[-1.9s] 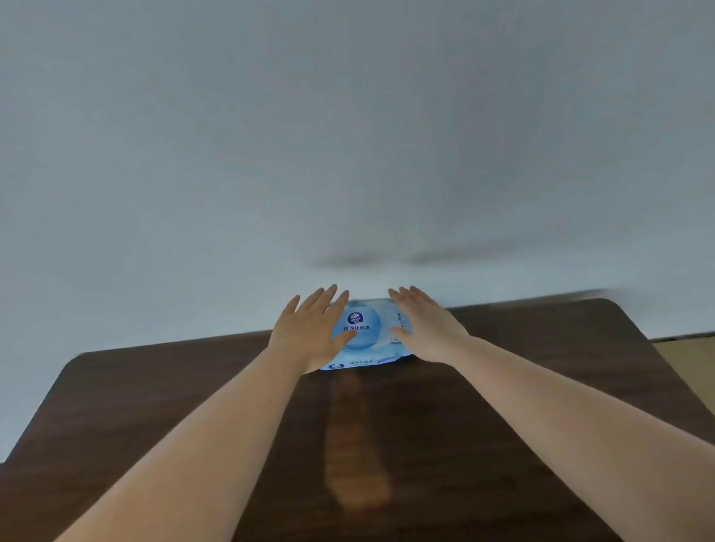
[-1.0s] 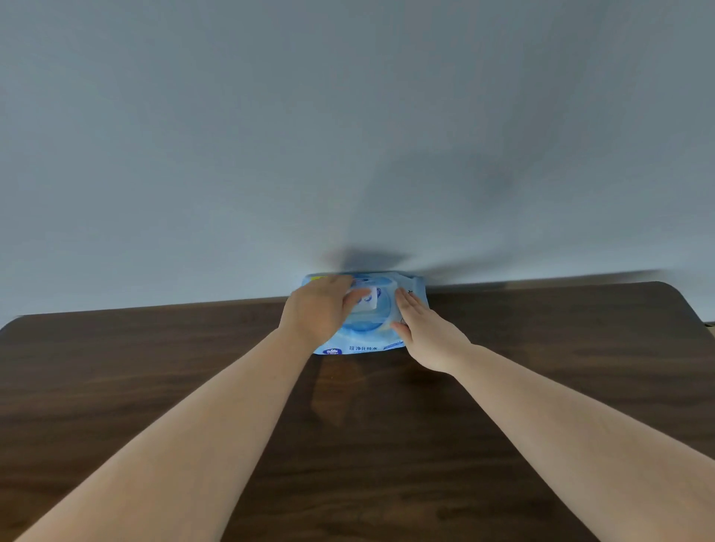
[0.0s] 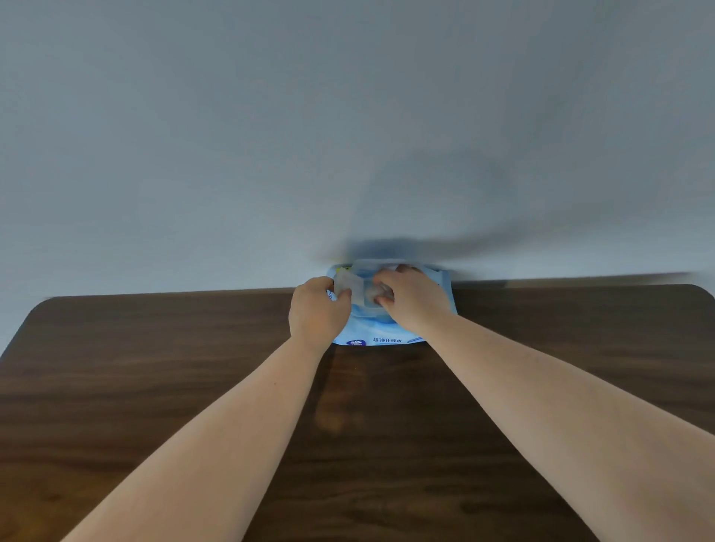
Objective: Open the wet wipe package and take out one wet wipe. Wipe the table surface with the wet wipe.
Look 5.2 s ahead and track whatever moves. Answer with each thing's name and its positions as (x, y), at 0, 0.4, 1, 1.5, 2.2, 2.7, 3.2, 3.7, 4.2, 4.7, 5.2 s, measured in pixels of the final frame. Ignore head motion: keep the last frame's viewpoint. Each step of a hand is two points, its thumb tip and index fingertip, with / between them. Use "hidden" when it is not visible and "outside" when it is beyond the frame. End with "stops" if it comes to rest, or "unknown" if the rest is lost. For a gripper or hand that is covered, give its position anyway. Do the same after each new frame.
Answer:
white wet wipe: hidden (380, 284) (360, 275) (335, 268) (254, 391) (163, 397) (31, 404) (156, 395) (503, 392) outside (665, 400)
left hand: (343, 286)/(336, 301) (340, 289)/(330, 293) (353, 287)/(334, 258) (279, 302)/(292, 314) (150, 447)/(110, 415) (100, 514)/(26, 473) (98, 512)/(28, 469) (107, 511)/(56, 458) (399, 466)/(371, 388) (582, 496)/(538, 396) (578, 489)/(531, 396)
right hand: (378, 291)/(380, 283) (395, 265)/(393, 268) (378, 268)/(383, 276) (396, 249)/(393, 260) (235, 399)/(246, 359) (128, 429)/(142, 385) outside (119, 426)/(135, 381) (470, 400)/(484, 366) (703, 415)/outside (627, 404)/(641, 374)

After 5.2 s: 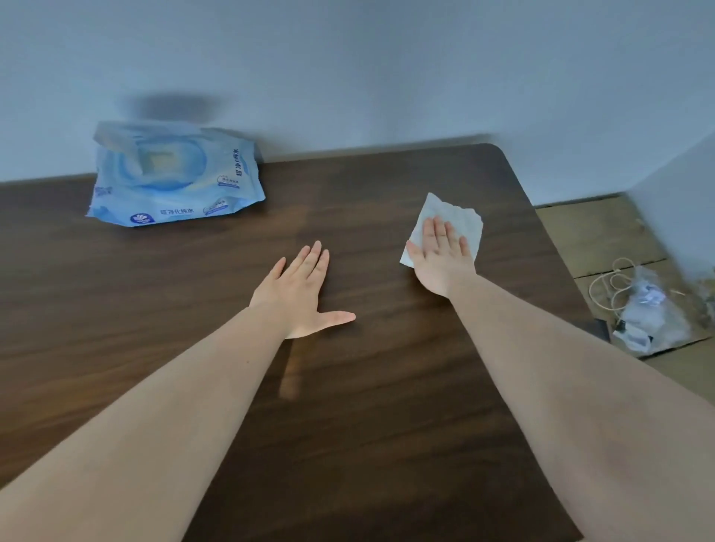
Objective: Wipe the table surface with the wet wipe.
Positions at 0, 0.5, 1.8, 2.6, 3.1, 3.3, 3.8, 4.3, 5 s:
white wet wipe: (444, 234) (147, 264) outside (365, 246) (511, 269) (511, 291) (352, 309) outside outside
left hand: (354, 311)/(326, 245) (33, 368)/outside outside (240, 330)/(213, 269) (373, 320)/(341, 261) (372, 322)/(339, 263) (197, 370)/(156, 309) outside outside
right hand: (413, 242)/(430, 218) (105, 286)/(121, 246) outside (332, 256)/(349, 226) (480, 273)/(497, 251) (479, 296)/(498, 271) (317, 327)/(335, 289) outside outside

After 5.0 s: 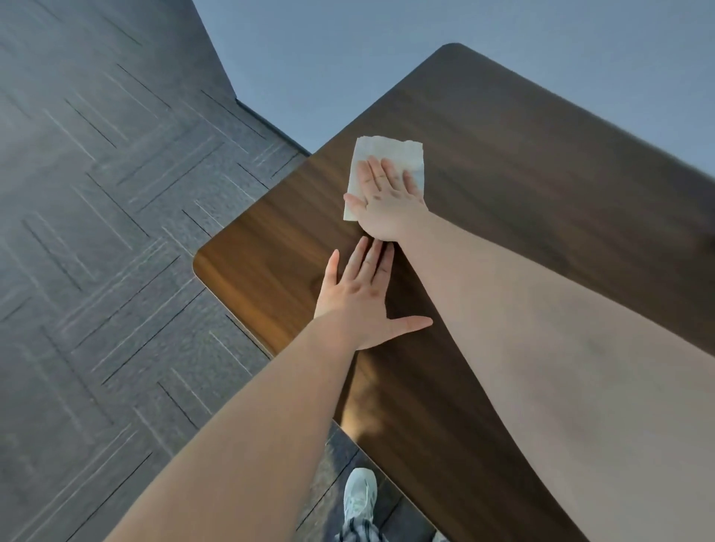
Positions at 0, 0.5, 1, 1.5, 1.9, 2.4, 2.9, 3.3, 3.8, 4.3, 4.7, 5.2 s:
white wet wipe: (384, 179) (456, 224) outside outside outside outside (552, 271) (421, 205) (391, 214) (513, 318) outside outside
left hand: (429, 313)/(390, 238) (425, 315)/(384, 240) (607, 385)/(597, 302) outside outside (692, 456)/(672, 358) (433, 336)/(384, 251) (428, 329)/(386, 248) (416, 341)/(381, 263) (459, 397)/(424, 305) outside/(635, 434) outside
right hand: (353, 191)/(365, 160) (419, 236)/(434, 204) (700, 385)/outside outside outside outside (508, 276)/(534, 246) (384, 216)/(401, 184) (357, 225)/(367, 191) (472, 325)/(489, 285) outside outside

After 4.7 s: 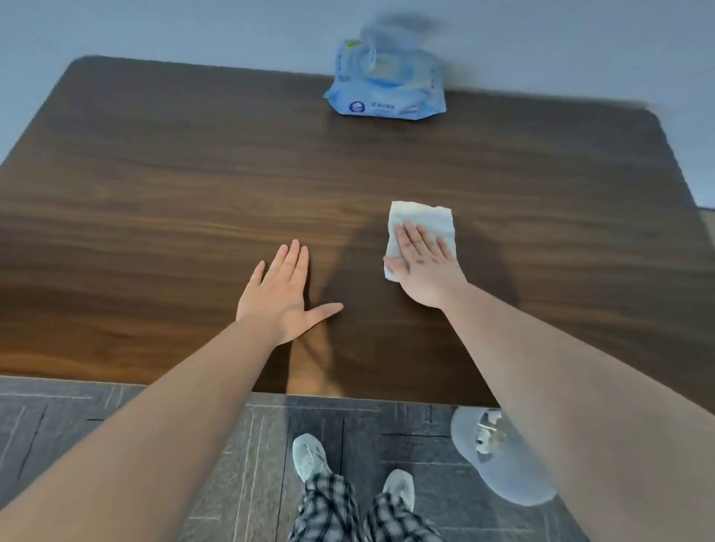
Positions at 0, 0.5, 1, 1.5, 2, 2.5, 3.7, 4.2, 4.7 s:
white wet wipe: (420, 241) (641, 283) (667, 299) (530, 264) (314, 233) (121, 222) (397, 233) (637, 282) (684, 323)
left hand: (342, 299)/(304, 242) (502, 322)/(476, 258) (509, 325)/(483, 264) (453, 313)/(424, 248) (190, 320)/(130, 274) (156, 320)/(120, 272) (292, 308)/(253, 259) (508, 321)/(474, 260) (521, 325)/(484, 262)
right hand: (392, 254)/(399, 224) (606, 286)/(620, 263) (630, 294)/(650, 275) (494, 268)/(512, 243) (282, 251)/(295, 219) (87, 246)/(95, 213) (367, 244)/(376, 214) (600, 281)/(617, 258) (647, 316)/(668, 298)

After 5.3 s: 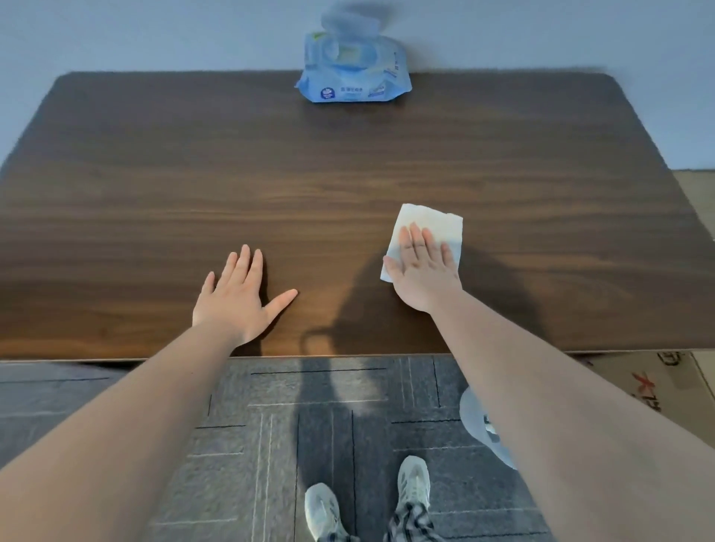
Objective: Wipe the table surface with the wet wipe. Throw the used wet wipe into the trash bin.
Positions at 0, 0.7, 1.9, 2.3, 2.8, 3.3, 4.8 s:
white wet wipe: (423, 245) (110, 265) (265, 267) (452, 269) (617, 297) (675, 302) (559, 401)
left hand: (294, 288)/(256, 247) (81, 337)/(24, 298) (208, 306)/(165, 253) (388, 295)/(357, 237) (566, 307)/(539, 248) (662, 299)/(634, 254) (713, 330)/(708, 285)
right hand: (391, 254)/(406, 226) (66, 294)/(79, 257) (230, 290)/(237, 251) (419, 277)/(432, 244) (580, 296)/(600, 267) (646, 306)/(650, 285) (556, 419)/(566, 407)

